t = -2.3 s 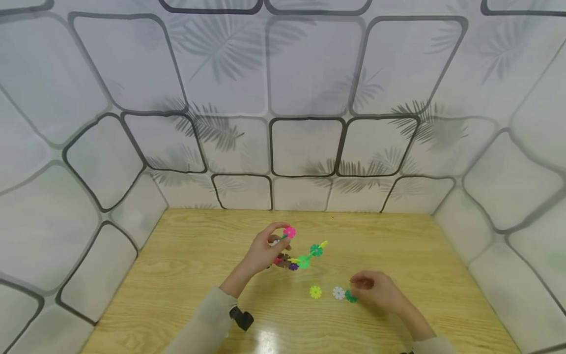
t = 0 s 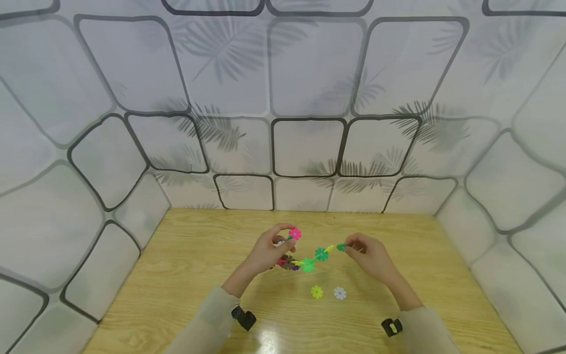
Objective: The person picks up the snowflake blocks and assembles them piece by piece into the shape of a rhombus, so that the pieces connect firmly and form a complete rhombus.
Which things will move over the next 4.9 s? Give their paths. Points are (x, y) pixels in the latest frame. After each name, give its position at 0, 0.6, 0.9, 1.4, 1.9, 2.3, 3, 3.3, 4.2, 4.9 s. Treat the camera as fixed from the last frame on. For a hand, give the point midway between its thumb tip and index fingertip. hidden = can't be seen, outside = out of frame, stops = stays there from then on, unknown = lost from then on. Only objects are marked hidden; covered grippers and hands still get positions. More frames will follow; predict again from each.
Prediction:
dark green snowflake block: (341, 247) (330, 237) (325, 236) (316, 237) (313, 236) (313, 237) (306, 238) (307, 239) (303, 238) (294, 231)
right hand: (344, 248) (332, 238) (327, 238) (318, 238) (314, 238) (313, 238) (308, 239) (309, 239) (321, 229) (338, 247)

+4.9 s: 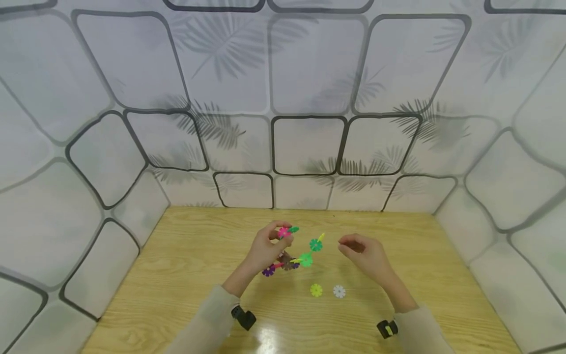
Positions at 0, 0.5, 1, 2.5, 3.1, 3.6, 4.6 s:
dark green snowflake block: (294, 229) (295, 230) (295, 230) (295, 231) (297, 231) (300, 233) (304, 237)
white snowflake block: (339, 291) (339, 291) (339, 291) (339, 292) (343, 272) (342, 247) (321, 233)
right hand: (338, 245) (339, 270) (339, 284) (340, 291) (344, 271) (344, 244) (322, 230)

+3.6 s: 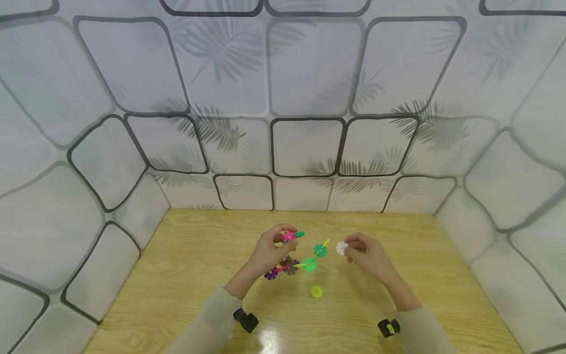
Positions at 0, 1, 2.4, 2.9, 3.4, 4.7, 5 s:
dark green snowflake block: (300, 234) (304, 238) (304, 241) (304, 239) (302, 238) (292, 243) (288, 240)
white snowflake block: (341, 248) (320, 234) (313, 238) (311, 236) (310, 236) (299, 238) (294, 234)
right hand: (344, 245) (322, 231) (313, 235) (313, 235) (312, 234) (316, 232) (322, 238)

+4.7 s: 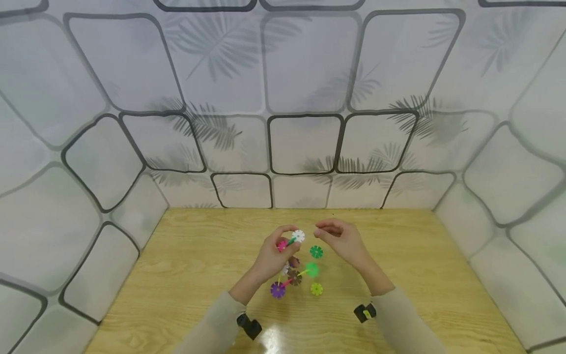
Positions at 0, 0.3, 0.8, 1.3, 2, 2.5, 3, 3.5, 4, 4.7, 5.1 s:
yellow snowflake block: (316, 288) (316, 288) (316, 288) (316, 288) (316, 288) (316, 287) (316, 288) (318, 289) (322, 281) (332, 249) (329, 240)
left hand: (300, 236) (294, 232) (291, 230) (291, 229) (291, 229) (291, 230) (293, 231) (294, 231) stops
right hand: (314, 230) (320, 235) (321, 259) (320, 275) (319, 285) (317, 287) (318, 290) (316, 290) (323, 279) (334, 249) (331, 239)

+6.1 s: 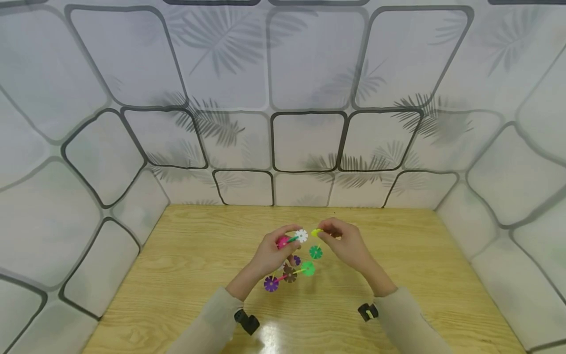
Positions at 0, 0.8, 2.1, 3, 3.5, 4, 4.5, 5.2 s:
multicolored snowflake block assembly: (294, 261) (295, 261) (296, 262) (293, 267) (288, 271) (281, 275) (277, 283) (274, 286)
dark green snowflake block: (293, 239) (295, 240) (295, 241) (292, 246) (284, 249) (278, 254) (274, 262) (271, 265)
white snowflake block: (302, 236) (304, 237) (303, 238) (300, 243) (293, 245) (287, 251) (282, 260) (279, 262)
yellow snowflake block: (317, 232) (313, 232) (312, 233) (308, 238) (302, 241) (296, 246) (291, 255) (288, 257)
left hand: (301, 234) (303, 235) (303, 236) (300, 241) (293, 245) (286, 250) (282, 259) (280, 262)
right hand: (317, 232) (313, 233) (312, 234) (308, 239) (313, 234) (310, 242) (301, 253) (296, 257)

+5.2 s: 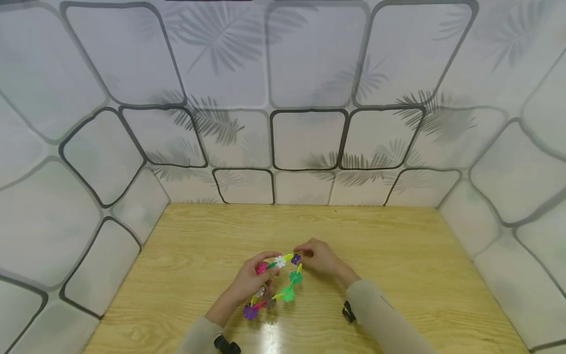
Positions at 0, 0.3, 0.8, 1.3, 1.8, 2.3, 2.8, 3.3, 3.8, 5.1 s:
multicolored snowflake block assembly: (274, 285) (274, 285) (274, 282) (277, 281) (282, 277) (287, 271) (286, 272) (286, 274) (291, 273) (294, 265)
dark green snowflake block: (272, 265) (272, 264) (270, 261) (270, 258) (276, 255) (280, 250) (281, 250) (281, 253) (284, 252) (286, 246)
white snowflake block: (279, 262) (280, 261) (278, 257) (279, 254) (284, 250) (288, 245) (288, 246) (289, 248) (292, 247) (293, 240)
yellow snowflake block: (288, 257) (289, 257) (287, 252) (286, 249) (291, 245) (296, 239) (297, 240) (298, 243) (300, 242) (299, 234)
purple snowflake block: (296, 259) (297, 258) (302, 252) (302, 246) (305, 237) (307, 233) (306, 235) (306, 241) (309, 238) (307, 229)
left hand: (280, 261) (280, 261) (278, 256) (280, 254) (285, 249) (290, 245) (290, 246) (291, 248) (294, 247) (296, 239)
right hand: (296, 256) (297, 258) (302, 253) (303, 246) (307, 234) (308, 230) (307, 232) (307, 235) (307, 233) (314, 224)

